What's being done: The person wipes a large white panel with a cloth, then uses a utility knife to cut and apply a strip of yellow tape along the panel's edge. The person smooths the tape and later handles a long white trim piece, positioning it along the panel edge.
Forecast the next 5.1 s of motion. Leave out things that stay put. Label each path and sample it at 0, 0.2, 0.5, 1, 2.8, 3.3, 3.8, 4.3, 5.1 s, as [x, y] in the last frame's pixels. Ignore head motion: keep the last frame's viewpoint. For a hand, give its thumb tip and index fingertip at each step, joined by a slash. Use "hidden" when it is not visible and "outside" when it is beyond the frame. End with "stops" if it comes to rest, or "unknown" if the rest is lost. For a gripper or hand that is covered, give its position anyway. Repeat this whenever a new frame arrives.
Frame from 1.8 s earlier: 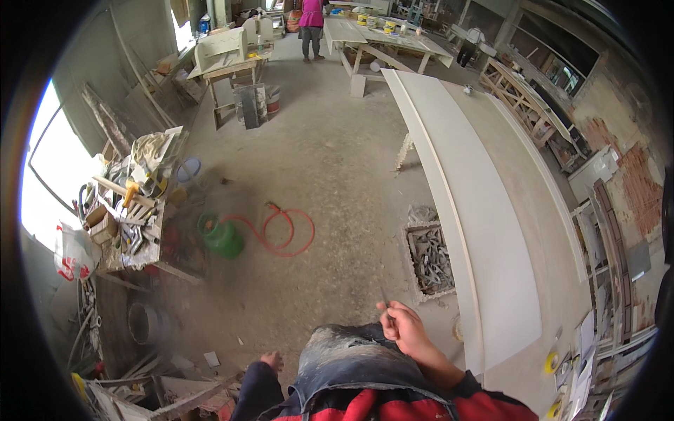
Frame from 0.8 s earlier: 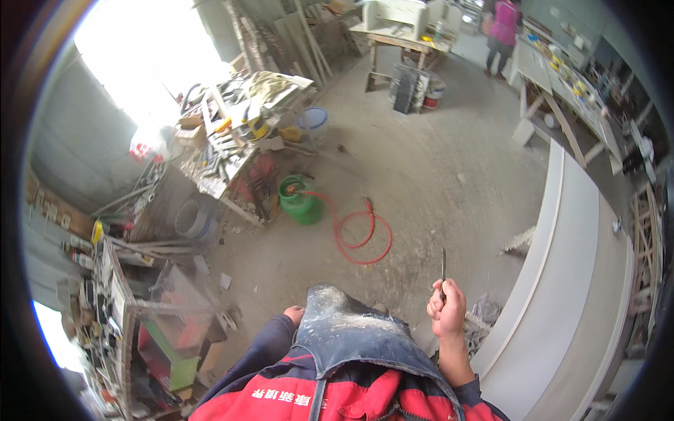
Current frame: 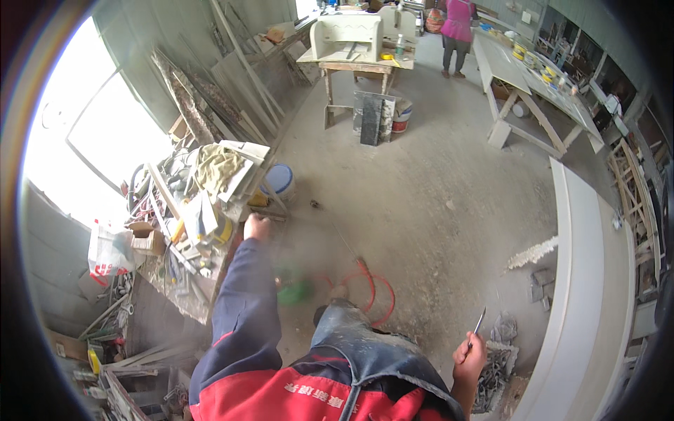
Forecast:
metal utility knife: [476, 329] [433, 315] [416, 302] [396, 288] outside outside outside outside outside
beige cloth: [218, 166] [218, 166] [215, 163] [183, 133] [557, 350] [515, 420] outside hidden outside
left hand: [259, 222]/[255, 222] [243, 179]/[230, 180] [227, 173]/[210, 178] [165, 135]/[165, 135] [547, 350]/[559, 342] outside outside unknown
right hand: [473, 335]/[467, 338] [434, 320]/[433, 331] [412, 307]/[413, 317] [390, 291]/[391, 303] outside outside outside outside outside

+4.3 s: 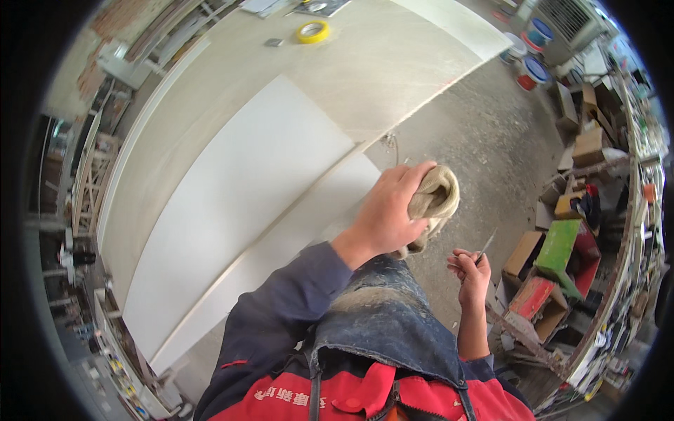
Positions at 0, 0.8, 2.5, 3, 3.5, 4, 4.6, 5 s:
metal utility knife: [483, 250] [355, 241] [163, 353] [174, 364] [230, 389] [285, 401] [378, 374] [491, 274]
beige cloth: [432, 200] [248, 282] [179, 384] [121, 325] [136, 303] stops
left hand: [423, 211]/[429, 164] [243, 299]/[222, 284] [175, 379]/[171, 378] [123, 332]/[114, 330] [189, 334]/[175, 319] [248, 307]/[238, 284] unknown
right hand: [464, 256]/[470, 260] [345, 248]/[351, 249] [165, 360]/[168, 360] [172, 369]/[176, 369] [221, 388]/[227, 389] [271, 396]/[277, 398] [360, 368]/[366, 370] [472, 278]/[476, 277]

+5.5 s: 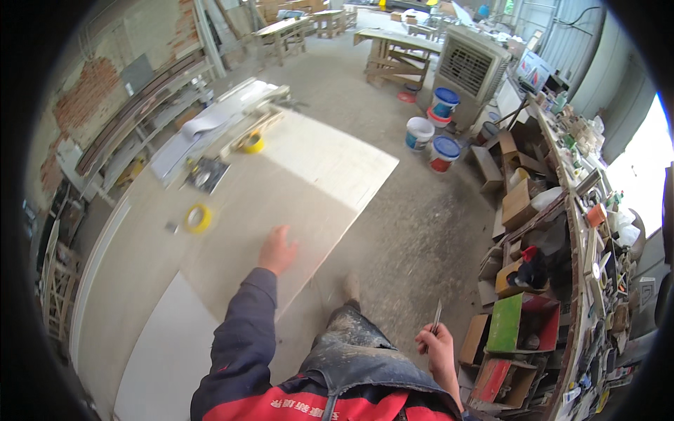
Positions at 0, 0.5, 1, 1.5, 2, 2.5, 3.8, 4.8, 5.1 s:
metal utility knife: [436, 320] [449, 239] [404, 180] [347, 148] [345, 141] [361, 159] [343, 108] [350, 112] [352, 113]
yellow tape roll: [254, 143] [254, 143] [270, 152] [337, 133] [336, 146] [321, 142] [320, 107] [336, 87] [339, 85]
small orange-handled tool: hidden [244, 149] [263, 156] [331, 152] [334, 141] [355, 156] hidden [355, 146] [355, 146]
left hand: [294, 243]/[286, 226] [260, 162]/[250, 153] [269, 171]/[267, 169] [340, 173]/[339, 167] [340, 186]/[339, 181] [328, 190]/[326, 180] [305, 134]/[300, 133] [324, 132]/[308, 123] [329, 131]/[314, 123]
right hand: [422, 333]/[425, 330] [437, 247]/[438, 249] [399, 188]/[401, 192] [351, 156]/[344, 150] [345, 150]/[347, 152] [356, 162]/[358, 166] [346, 113]/[332, 118] [352, 127]/[337, 117] [354, 131]/[341, 119]

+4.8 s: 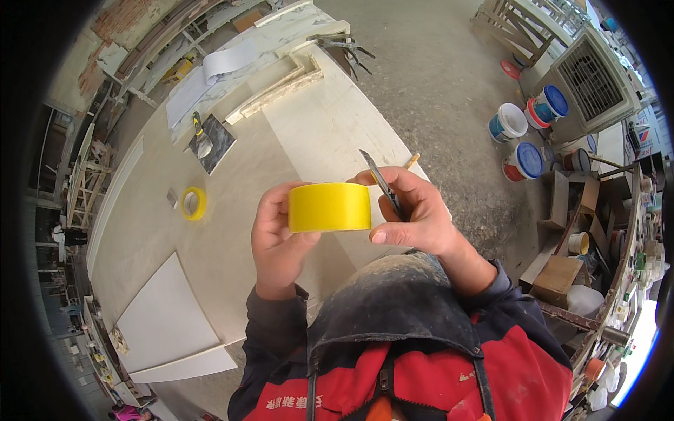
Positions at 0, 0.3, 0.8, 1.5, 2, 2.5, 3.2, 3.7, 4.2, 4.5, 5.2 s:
metal utility knife: [384, 187] [388, 193] [388, 200] [384, 204] [398, 207] [438, 199] [484, 176] [459, 181] [364, 282] [272, 388] outside
yellow tape roll: [330, 207] [335, 215] [344, 230] [353, 235] [359, 246] [410, 231] [428, 169] [417, 200] [317, 329] [267, 414] outside
left hand: [318, 226]/[302, 186] [324, 233]/[310, 191] [341, 248]/[329, 207] [350, 251]/[338, 212] [355, 255]/[346, 214] [404, 246]/[412, 206] [442, 208]/[444, 180] [431, 220]/[432, 197] [349, 319]/[338, 315] [286, 402]/[275, 408] outside
right hand: [368, 239]/[359, 185] [369, 246]/[362, 198] [384, 246]/[367, 203] [389, 241]/[363, 215] [398, 248]/[386, 230] [432, 238]/[431, 225] [473, 190]/[462, 177] [455, 207]/[443, 198] [365, 314]/[344, 311] [289, 405]/[277, 407] outside

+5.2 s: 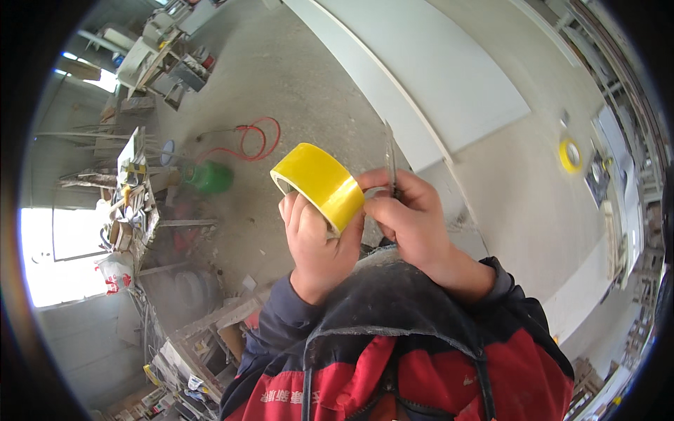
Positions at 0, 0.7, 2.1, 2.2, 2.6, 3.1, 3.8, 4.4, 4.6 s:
metal utility knife: [392, 168] [278, 87] [264, 76] [267, 77] [276, 74] [271, 79] [278, 78] [289, 77] [296, 86]
yellow tape roll: [317, 188] [250, 86] [249, 73] [252, 74] [257, 73] [250, 74] [258, 82] [262, 81] [271, 90]
left hand: [355, 205]/[344, 190] [270, 109]/[254, 106] [262, 99]/[246, 92] [265, 100]/[248, 92] [271, 97]/[251, 89] [265, 97]/[249, 93] [269, 108]/[251, 98] [274, 107]/[257, 98] [280, 114]/[274, 105]
right hand: [370, 204]/[363, 189] [286, 90]/[284, 84] [275, 79]/[276, 73] [276, 82]/[277, 74] [278, 79]/[281, 68] [282, 85]/[282, 77] [277, 90]/[281, 83] [280, 91]/[285, 91] [279, 97]/[287, 101]

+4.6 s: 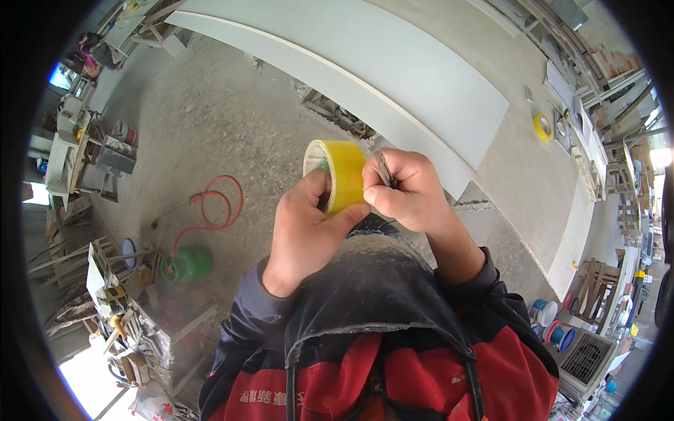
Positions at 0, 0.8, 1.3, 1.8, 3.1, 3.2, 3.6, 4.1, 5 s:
metal utility knife: [384, 172] [377, 179] [368, 229] [391, 218] [428, 232] [430, 230] [430, 223] [432, 224] [435, 227]
yellow tape roll: [336, 179] [330, 186] [348, 207] [375, 225] [427, 216] [430, 214] [429, 209] [442, 268] [433, 213]
left hand: [362, 207]/[344, 197] [356, 214]/[332, 209] [358, 235]/[352, 212] [364, 227]/[362, 207] [447, 185]/[446, 181] [447, 182]/[448, 180] [443, 173]/[444, 170] [476, 242]/[475, 241] [444, 180]/[447, 177]
right hand: [368, 191]/[376, 193] [357, 204]/[374, 199] [357, 236]/[367, 226] [377, 234]/[389, 227] [415, 222]/[420, 239] [417, 220]/[422, 236] [418, 217]/[423, 231] [434, 269]/[433, 286] [423, 221]/[426, 234]

